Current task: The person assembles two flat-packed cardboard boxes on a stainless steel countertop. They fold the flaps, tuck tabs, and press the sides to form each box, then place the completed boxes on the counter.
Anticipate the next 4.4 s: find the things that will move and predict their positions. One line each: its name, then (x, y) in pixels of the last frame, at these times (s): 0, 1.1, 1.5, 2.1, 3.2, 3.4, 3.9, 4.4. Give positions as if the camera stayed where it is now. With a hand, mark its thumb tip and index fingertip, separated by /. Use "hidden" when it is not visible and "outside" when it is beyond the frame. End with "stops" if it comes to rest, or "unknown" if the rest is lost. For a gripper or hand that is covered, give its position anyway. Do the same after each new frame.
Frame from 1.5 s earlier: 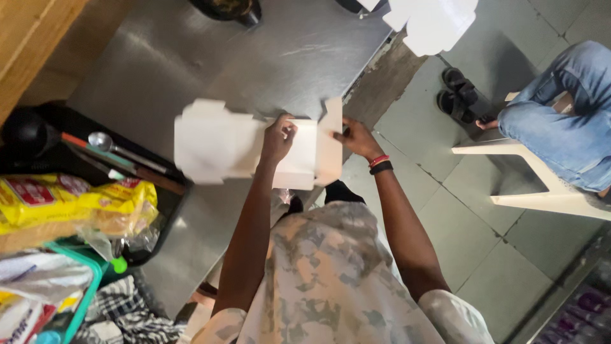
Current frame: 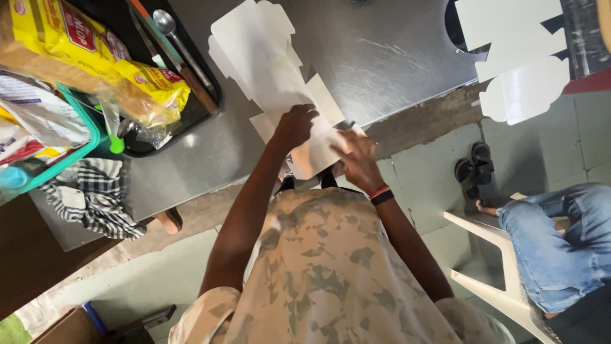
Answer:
white and yellow cardboard burger box: (279, 88) (292, 83) (289, 88) (295, 92) (303, 98) (303, 100) (303, 90) (312, 99)
left hand: (309, 125)/(316, 115) (312, 123)/(313, 124) (334, 127)/(352, 112) (277, 143)/(244, 124) (279, 173)/(286, 155) (283, 161)/(285, 148) (333, 134)/(306, 123) (321, 144)/(318, 145)
right hand: (351, 162)/(332, 147) (323, 139)/(325, 133) (352, 163)/(351, 148) (349, 154)/(348, 154) (344, 151)/(341, 130) (337, 156)/(336, 134) (335, 188)/(332, 134) (337, 146)/(344, 133)

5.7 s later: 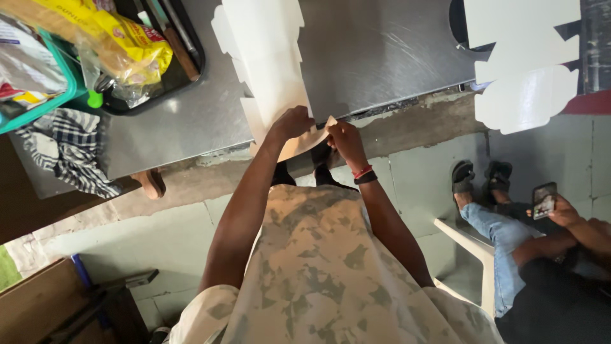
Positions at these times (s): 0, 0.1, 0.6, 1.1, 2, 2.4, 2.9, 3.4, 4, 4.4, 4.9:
white and yellow cardboard burger box: (270, 75) (266, 77) (262, 87) (251, 81) (250, 82) (252, 86) (256, 87) (252, 76) (262, 68) stops
left hand: (309, 125)/(309, 124) (307, 129)/(310, 126) (313, 133)/(311, 134) (294, 128)/(299, 99) (297, 127)/(296, 106) (298, 125)/(298, 100) (304, 119)/(309, 111) (304, 106)/(307, 91) (312, 118)/(306, 117) (313, 114)/(308, 115) (316, 111)/(313, 114)
right hand: (331, 128)/(328, 134) (327, 130)/(326, 138) (313, 118)/(317, 124) (323, 118)/(328, 121) (315, 147)/(313, 129) (319, 138)/(316, 126) (323, 126)/(327, 125) (315, 119)/(317, 116) (312, 113)/(314, 115) (313, 110)/(317, 112) (321, 111)/(317, 109)

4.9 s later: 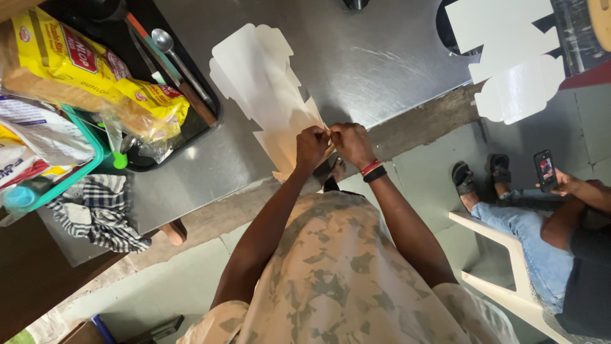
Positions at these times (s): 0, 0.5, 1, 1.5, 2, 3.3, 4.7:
white and yellow cardboard burger box: (275, 101) (268, 107) (269, 106) (263, 100) (256, 107) (266, 115) (289, 101)
left hand: (328, 132)/(325, 136) (325, 133)/(324, 135) (274, 161)/(277, 162) (294, 133)/(298, 134) (297, 133)/(300, 135) (303, 132)/(299, 130) (284, 154)/(279, 131)
right hand: (334, 132)/(330, 131) (329, 128)/(329, 126) (303, 179)/(302, 176) (324, 138)/(325, 137) (317, 139)/(317, 138) (329, 134)/(326, 130) (353, 121)/(343, 119)

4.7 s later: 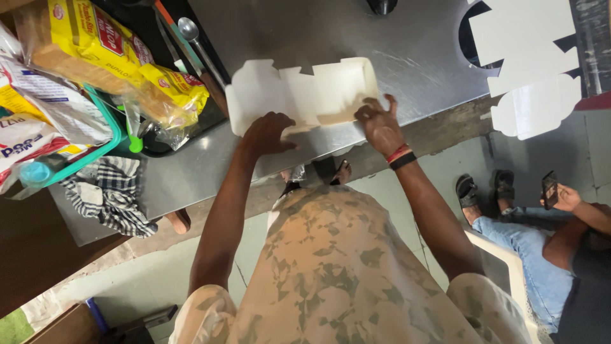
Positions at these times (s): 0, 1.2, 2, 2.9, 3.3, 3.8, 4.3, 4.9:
white and yellow cardboard burger box: (304, 96) (323, 129) (332, 99) (338, 102) (329, 99) stops
left hand: (294, 147)/(291, 125) (324, 89)/(332, 68) (317, 134)/(301, 92) (320, 112)/(303, 90) (318, 108)/(296, 91) (315, 106)/(295, 94) (319, 107)/(301, 90) (318, 102)/(306, 85)
right hand: (365, 121)/(355, 117) (354, 130)/(359, 123) (351, 123)/(347, 96) (341, 105)/(348, 112) (335, 101)/(341, 108) (332, 103)/(340, 111) (334, 105)/(337, 108) (333, 103)/(343, 112)

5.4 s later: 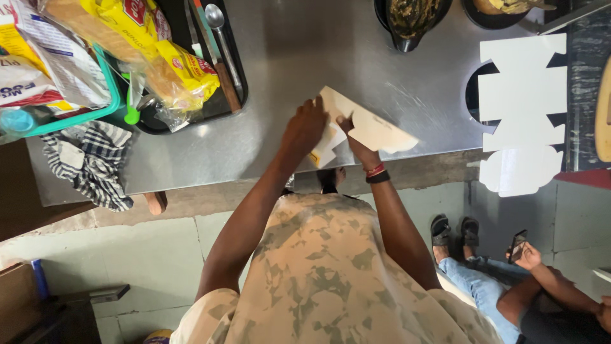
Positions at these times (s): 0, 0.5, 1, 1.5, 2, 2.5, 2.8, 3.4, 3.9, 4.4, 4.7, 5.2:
white and yellow cardboard burger box: (342, 117) (326, 102) (312, 107) (320, 132) (320, 125) (324, 128) (325, 128) (322, 126) (323, 129) (327, 132) stops
left hand: (325, 116)/(318, 99) (291, 119)/(293, 115) (284, 133)/(289, 128) (239, 101)/(245, 98) (312, 171)/(275, 123) (304, 126)/(275, 93) (305, 131)/(278, 95) (306, 128)/(281, 96) (304, 124)/(292, 102) (299, 142)/(324, 125) (303, 137)/(325, 126) (307, 131)/(327, 127)
right hand: (339, 117)/(346, 127) (374, 134)/(382, 125) (345, 111)/(356, 98) (361, 137)/(347, 130) (346, 152)/(344, 150) (340, 146)/(343, 144) (338, 142)/(343, 143) (332, 140)/(337, 139) (323, 138)/(326, 135) (331, 140)/(334, 135) stops

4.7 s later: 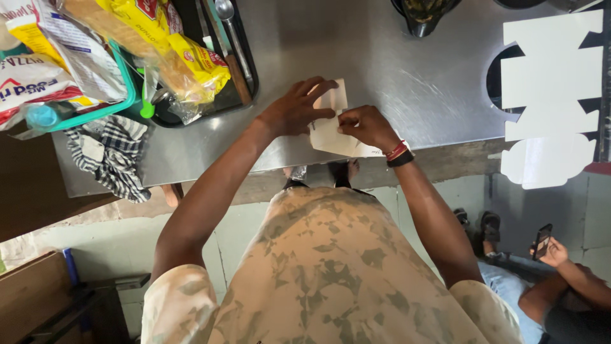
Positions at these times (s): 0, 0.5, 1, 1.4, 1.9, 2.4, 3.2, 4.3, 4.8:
white and yellow cardboard burger box: (334, 122) (334, 124) (334, 127) (336, 125) (339, 123) (343, 125) (342, 121) (353, 117) (350, 117)
left hand: (308, 129)/(332, 117) (313, 122)/(333, 118) (315, 125)/(348, 114) (309, 128)/(331, 120) (312, 124)/(333, 118) (316, 119)/(332, 119) (331, 120)/(341, 121) (334, 118)/(344, 120) (320, 119)/(342, 120)
right hand: (338, 130)/(339, 124) (337, 127)/(342, 122) (334, 121)/(340, 119) (335, 122)/(344, 126) (353, 137)/(362, 136) (345, 127)/(356, 128) (344, 119)/(350, 121) (352, 114)/(359, 111) (350, 122)/(364, 130)

